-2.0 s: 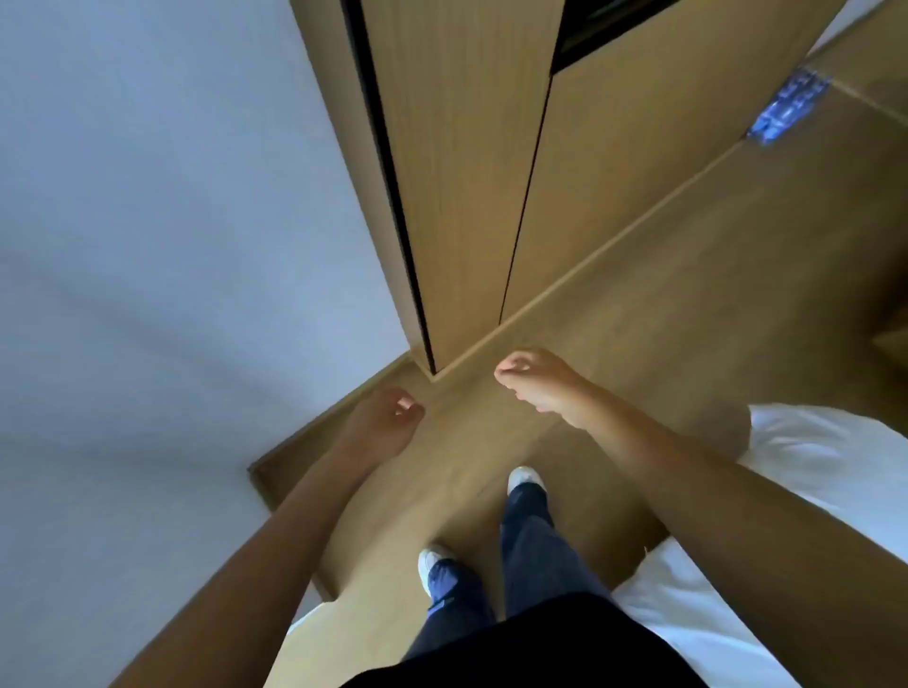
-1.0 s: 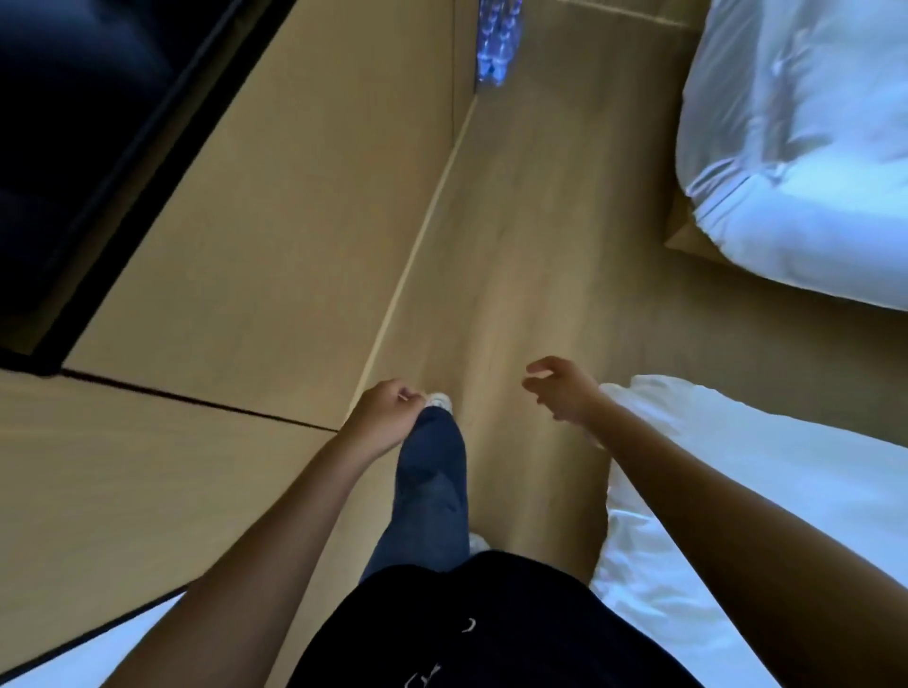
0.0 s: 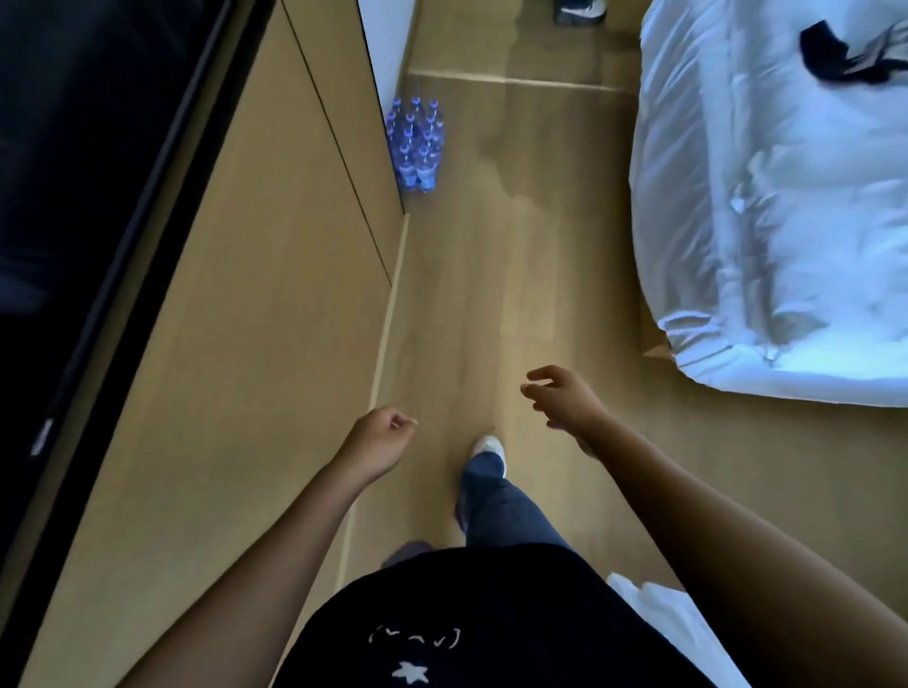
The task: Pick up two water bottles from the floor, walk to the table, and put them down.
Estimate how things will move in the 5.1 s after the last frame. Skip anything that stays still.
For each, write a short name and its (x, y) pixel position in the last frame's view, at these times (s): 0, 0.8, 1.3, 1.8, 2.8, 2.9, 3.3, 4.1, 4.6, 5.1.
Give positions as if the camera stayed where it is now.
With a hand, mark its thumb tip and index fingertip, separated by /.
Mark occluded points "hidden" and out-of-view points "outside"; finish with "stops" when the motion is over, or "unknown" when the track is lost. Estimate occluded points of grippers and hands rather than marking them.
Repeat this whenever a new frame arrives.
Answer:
clear water bottle with blue cap: hidden hidden (433, 131) (433, 131) (433, 131) (433, 131) (433, 131) (433, 128) (434, 131) (440, 98)
clear water bottle with blue cap: hidden hidden (436, 120) (436, 120) (436, 120) (436, 120) (436, 120) (436, 118) (436, 123) (441, 84)
left hand: (414, 419)/(411, 436) (484, 105)/(484, 114) (495, 28)/(495, 32) outside outside outside (464, 39)/(465, 34) (443, 120)/(421, 128) (440, 123)/(427, 128) (440, 86)/(430, 93)
right hand: (523, 388)/(527, 378) (559, 86)/(565, 92) (568, 15)/(569, 22) outside outside outside outside/(456, 6) (444, 115)/(429, 110) (441, 122)/(430, 118) (443, 82)/(435, 78)

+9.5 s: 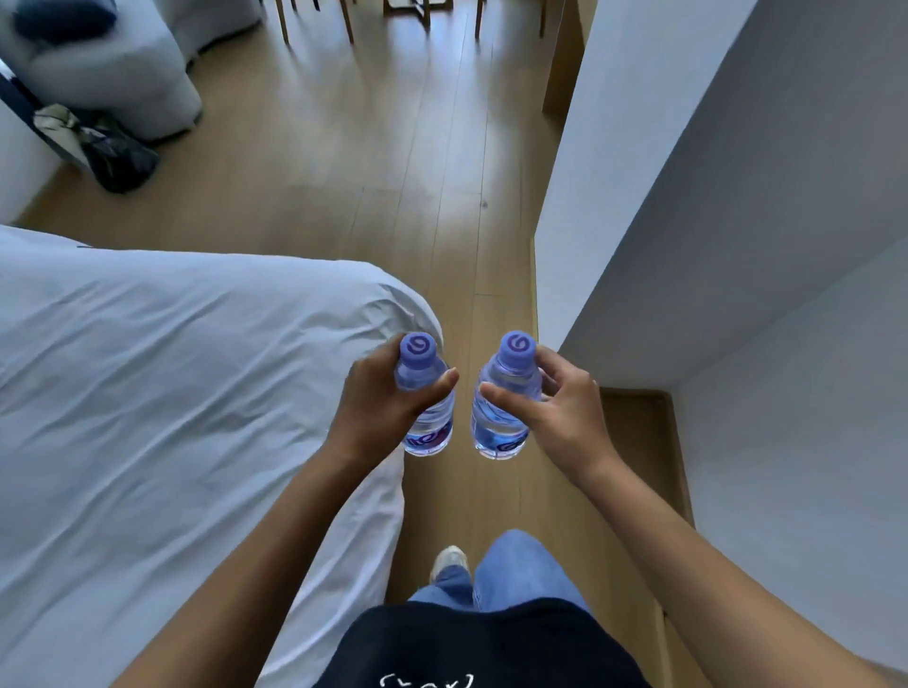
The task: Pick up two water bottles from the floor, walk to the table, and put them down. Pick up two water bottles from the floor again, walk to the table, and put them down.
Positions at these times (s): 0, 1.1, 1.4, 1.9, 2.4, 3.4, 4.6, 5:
clear water bottle with blue cap: (424, 397) (438, 23) outside outside outside outside outside outside
clear water bottle with blue cap: (506, 397) (482, 32) outside outside outside outside outside outside
left hand: (454, 372)/(429, 360) outside outside outside outside outside outside outside
right hand: (483, 392)/(499, 353) (471, 0)/outside outside outside outside outside outside outside

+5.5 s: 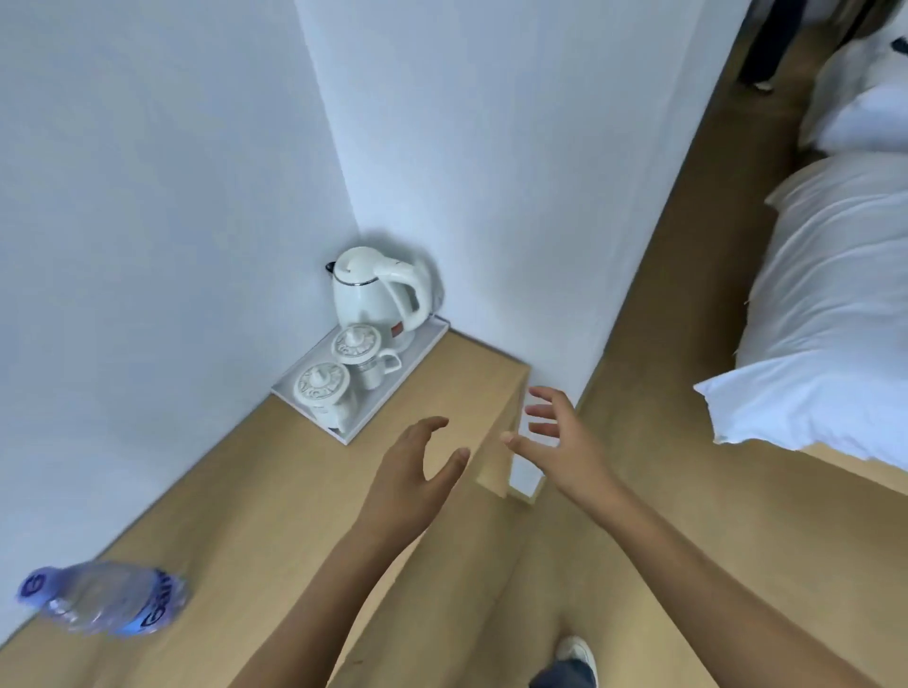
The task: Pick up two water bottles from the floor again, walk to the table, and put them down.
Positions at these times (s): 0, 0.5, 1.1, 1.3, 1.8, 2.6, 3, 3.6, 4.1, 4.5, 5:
left hand: (466, 448)/(449, 416) (720, 331)/(700, 316) (781, 204)/(766, 200) (784, 174)/(771, 172) (833, 102)/(821, 103) (772, 60)/(765, 63) (766, 54)/(760, 56) (765, 43)/(759, 47) (762, 32)/(757, 36) (785, 11)/(781, 15) (784, 4)/(781, 6)
right hand: (503, 431)/(527, 385) (775, 340)/(793, 318) (836, 227)/(852, 219) (846, 200)/(861, 193) (880, 123)/(887, 119) (806, 69)/(810, 72) (798, 59)/(801, 61) (787, 49)/(789, 54) (789, 34)/(790, 38) (813, 16)/(812, 19) (803, 1)/(803, 5)

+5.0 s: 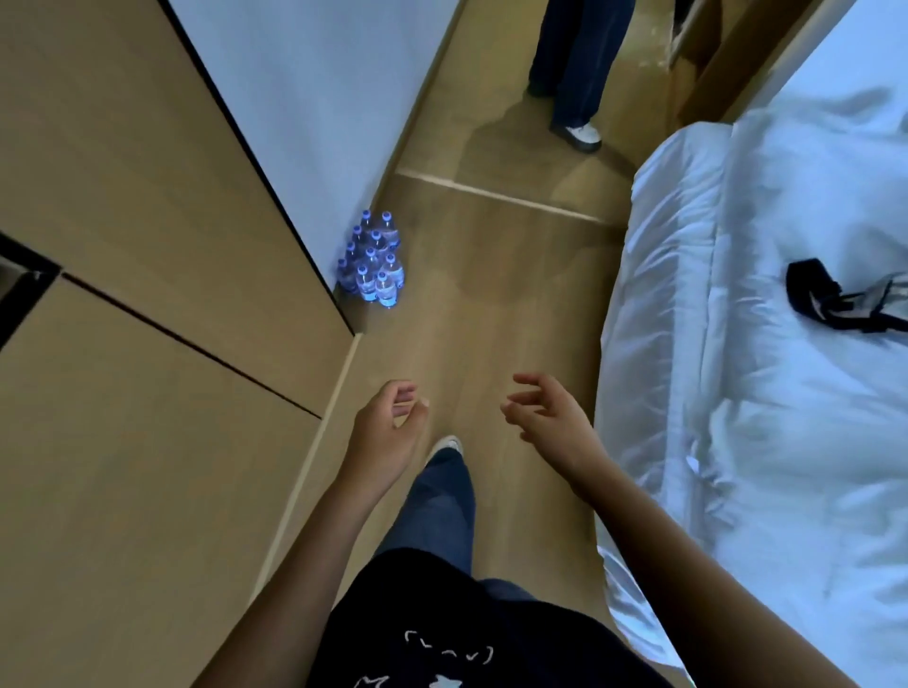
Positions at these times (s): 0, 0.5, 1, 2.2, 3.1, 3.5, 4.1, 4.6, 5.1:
clear water bottle with blue cap: (386, 289) (386, 289) (386, 289) (386, 289) (387, 286) (390, 284) (364, 206) (337, 137) (425, 303)
clear water bottle with blue cap: (393, 270) (393, 270) (393, 270) (393, 270) (393, 268) (396, 264) (373, 180) (342, 70) (389, 221)
left hand: (424, 397)/(422, 384) (428, 193)/(423, 188) (454, 121)/(444, 123) (381, 213)/(374, 217) (395, 271)/(377, 276) (395, 270)/(382, 269) (367, 183)/(355, 183) (327, 87)/(312, 96) (401, 254)/(392, 263)
right hand: (502, 396)/(510, 374) (501, 214)/(504, 205) (505, 100)/(498, 100) (398, 176)/(393, 175) (395, 278)/(386, 266) (396, 270)/(387, 259) (371, 185)/(358, 178) (339, 73)/(314, 72) (401, 231)/(364, 240)

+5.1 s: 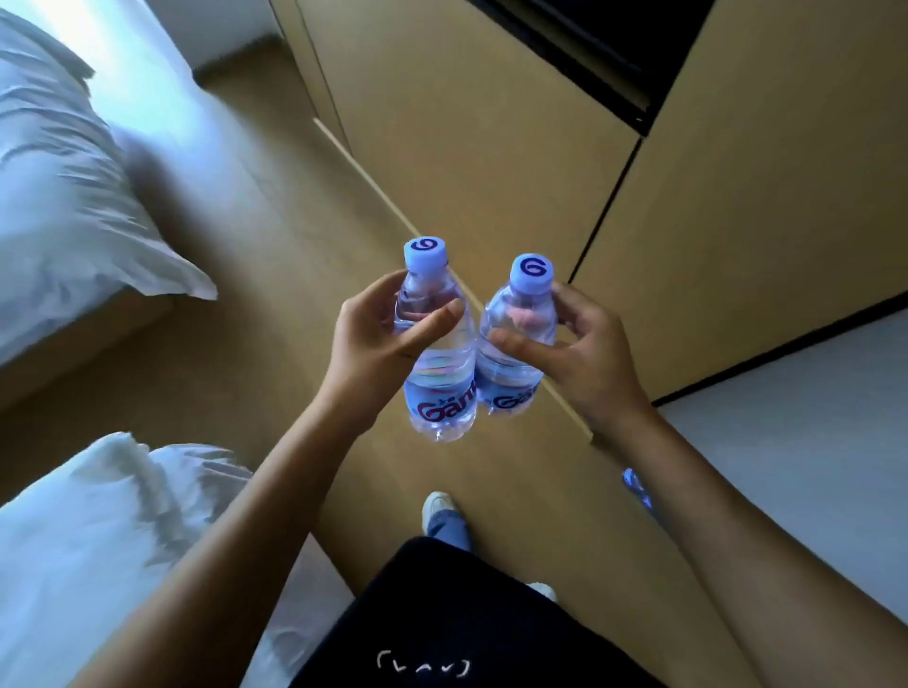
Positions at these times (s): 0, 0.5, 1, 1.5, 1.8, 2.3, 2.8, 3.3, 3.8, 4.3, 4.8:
clear water bottle with blue cap: (436, 342) (184, 237) (79, 14) outside outside outside outside outside outside outside outside
clear water bottle with blue cap: (515, 338) (285, 226) (178, 33) outside outside outside outside outside outside outside outside
left hand: (457, 308)/(450, 293) (203, 206)/(190, 195) outside outside outside outside outside outside outside outside outside
right hand: (493, 336)/(508, 305) (238, 217)/(259, 187) (134, 8)/outside outside outside outside outside outside outside outside outside

